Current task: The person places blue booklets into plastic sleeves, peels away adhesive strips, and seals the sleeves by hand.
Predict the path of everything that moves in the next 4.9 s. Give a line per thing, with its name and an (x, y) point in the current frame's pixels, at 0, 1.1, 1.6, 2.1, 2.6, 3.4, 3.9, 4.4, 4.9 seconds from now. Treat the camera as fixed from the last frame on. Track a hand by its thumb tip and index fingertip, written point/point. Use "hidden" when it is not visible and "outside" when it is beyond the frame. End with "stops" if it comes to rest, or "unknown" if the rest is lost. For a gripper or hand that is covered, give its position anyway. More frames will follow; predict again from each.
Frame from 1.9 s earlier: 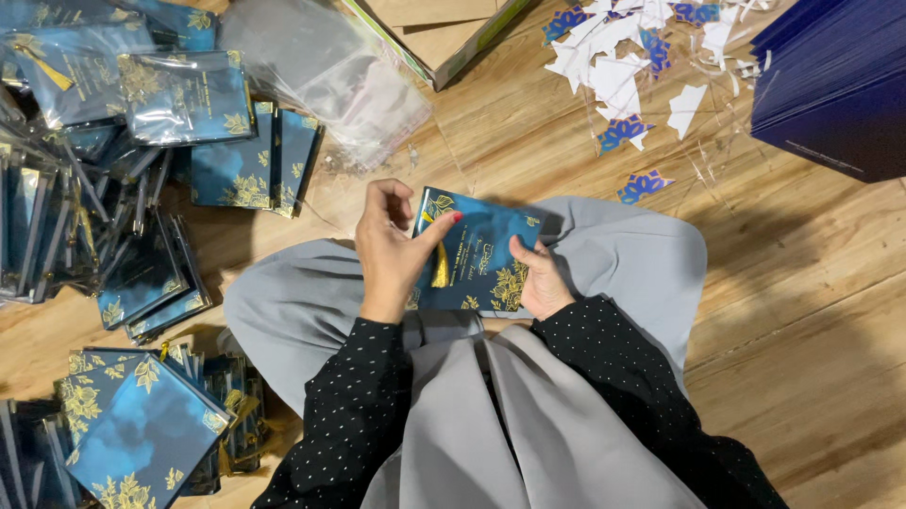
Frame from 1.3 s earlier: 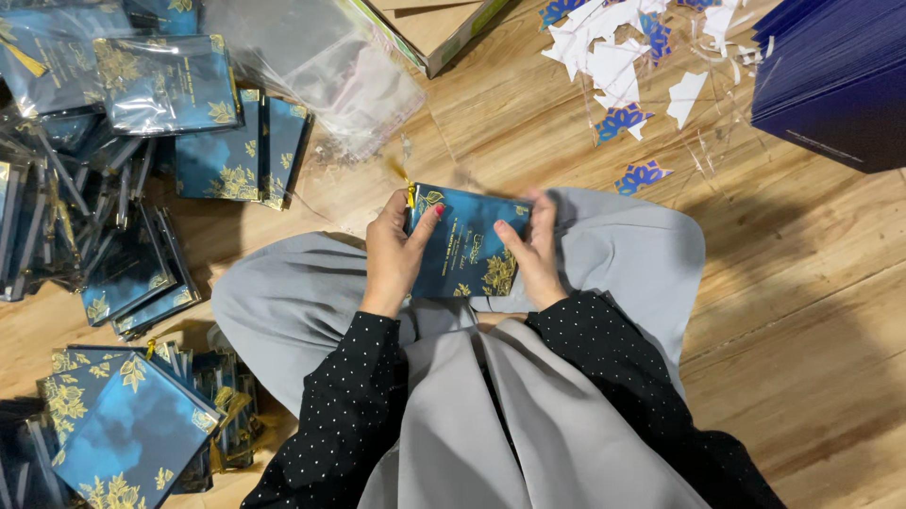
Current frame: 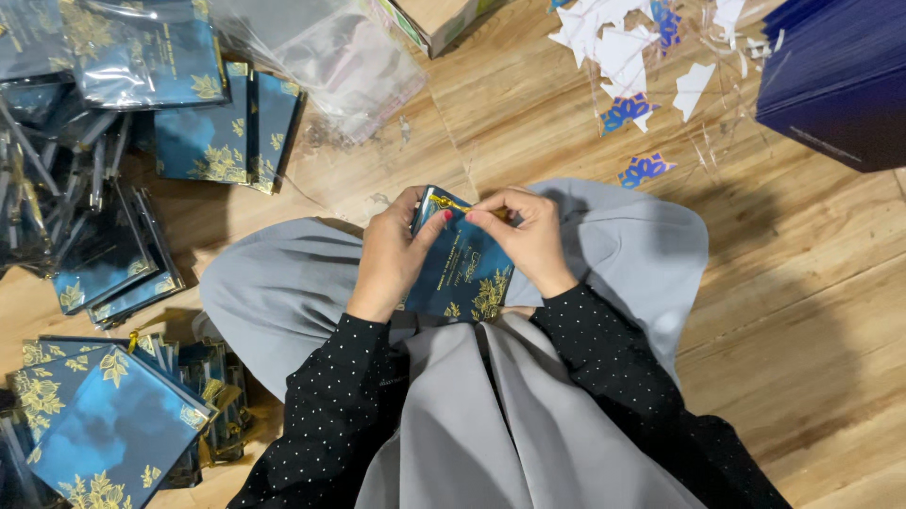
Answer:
blue booklet with gold tassel: (460, 262) (570, 151) (543, 169) (535, 172) (531, 177) (531, 171) (529, 177) (517, 183) (509, 197)
clear plastic sleeve: hidden (369, 172) (389, 172) (394, 172) (384, 177) (423, 144) (425, 141) (398, 155) (376, 172)
left hand: (451, 215)/(442, 199) (444, 200)/(400, 162) (478, 194)/(437, 169) (446, 183)/(447, 184) (453, 198)/(449, 201) (465, 160)/(461, 157) (469, 160)/(464, 161) (472, 169)/(464, 173) (458, 154)/(454, 145)
right hand: (467, 217)/(472, 214) (608, 115)/(604, 123) (571, 134)/(575, 143) (562, 133)/(567, 143) (551, 138)/(555, 144) (545, 135)/(550, 135) (546, 138)/(552, 140) (535, 144)/(545, 143) (511, 156)/(520, 150)

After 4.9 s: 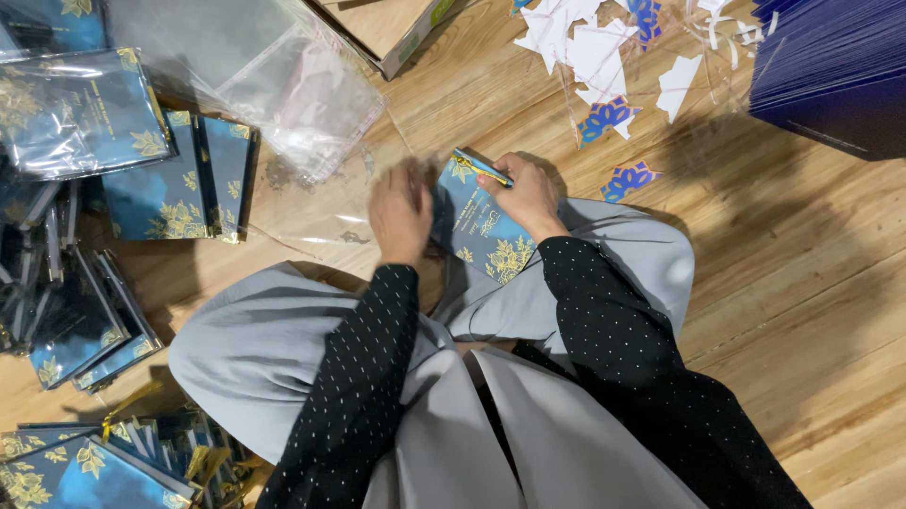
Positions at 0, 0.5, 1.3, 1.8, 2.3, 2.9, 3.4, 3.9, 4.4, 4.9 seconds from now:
blue booklet with gold tassel: (484, 219) (473, 217) (469, 219) (465, 224) stops
left hand: (423, 183)/(418, 172) (412, 157)/(408, 152) (424, 157)/(425, 173) (435, 164)/(438, 167) (442, 172)/(442, 167) (441, 162)/(442, 161) (411, 174)/(426, 161) (415, 187)/(428, 159) (410, 183)/(420, 171) (412, 175)/(432, 157)
right hand: (481, 177)/(492, 166) (472, 183)/(482, 172) (463, 184)/(471, 176) (457, 191)/(466, 181) stops

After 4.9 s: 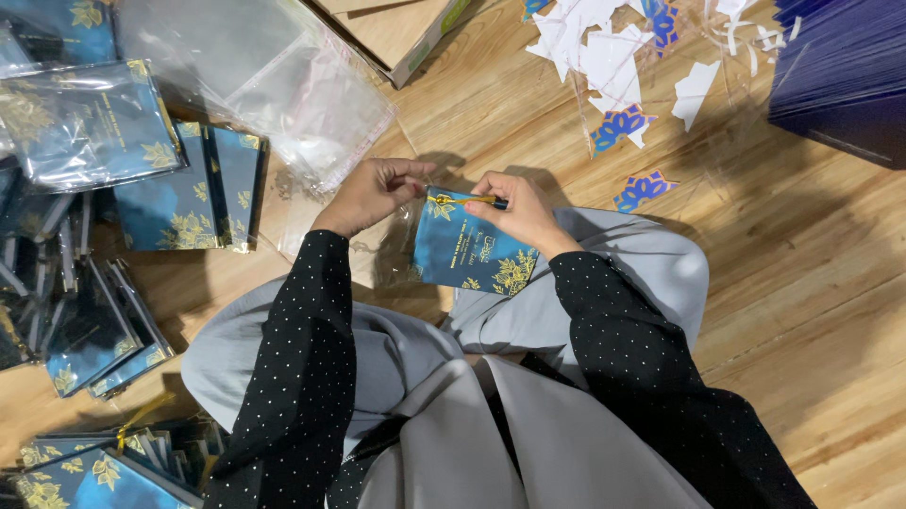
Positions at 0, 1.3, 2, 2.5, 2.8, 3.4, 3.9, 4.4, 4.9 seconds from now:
blue booklet with gold tassel: (476, 242) (468, 214) (493, 244) (493, 247) (499, 249) (481, 197) (479, 200) (475, 187) (471, 218)
clear plastic sleeve: (361, 229) (431, 154) (463, 159) (463, 162) (467, 169) (458, 143) (454, 151) (454, 151) (396, 209)
left hand: (420, 189)/(440, 169) (413, 192)/(415, 189) (455, 233)/(449, 238) (434, 241)/(427, 225) (461, 258)/(445, 238) (434, 227)/(423, 219) (445, 223)/(433, 203) (446, 216)/(437, 207) (425, 248)/(431, 240)
right hand: (467, 207)/(472, 199) (490, 185)/(493, 179) (519, 206)/(520, 193) (531, 212)/(532, 202) (537, 214)/(537, 199) (528, 184)/(529, 168) (519, 204)/(521, 161) (531, 182)/(532, 178) (506, 207)/(518, 200)

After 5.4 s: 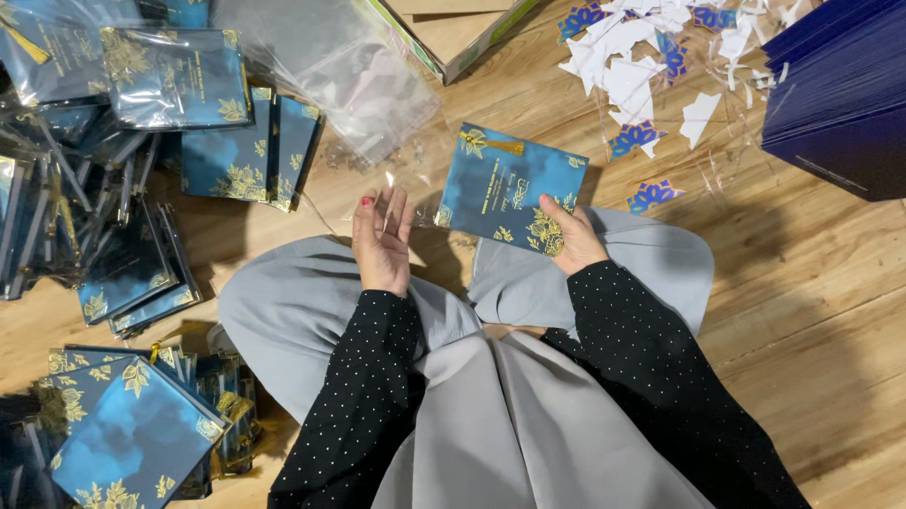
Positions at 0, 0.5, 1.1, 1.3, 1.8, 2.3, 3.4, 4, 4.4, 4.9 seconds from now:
blue booklet with gold tassel: (511, 189) (504, 191) (515, 177) (516, 173) (511, 181) (501, 208) (527, 177) (482, 196) (470, 211) (475, 216)
clear plastic sleeve: (396, 184) (400, 180) (401, 157) (386, 160) (330, 161) (408, 193) (504, 205) (477, 235) stops
left hand: (365, 201)/(374, 193) (390, 190)/(422, 159) (426, 165)/(421, 145) (363, 158)/(367, 136) (337, 144)/(334, 146) (474, 171)/(461, 157) (487, 170)/(493, 149) (425, 171)/(435, 195) (414, 189)/(429, 184) (438, 193)/(439, 188)
right hand: (537, 190)/(538, 188) (535, 200)/(526, 187) (540, 189)/(538, 180) (542, 185)/(538, 177) (540, 190)/(538, 180) (527, 210)/(530, 196) (592, 154)/(588, 135) (537, 154)/(550, 144) (513, 184)/(518, 156) (501, 194)/(504, 174)

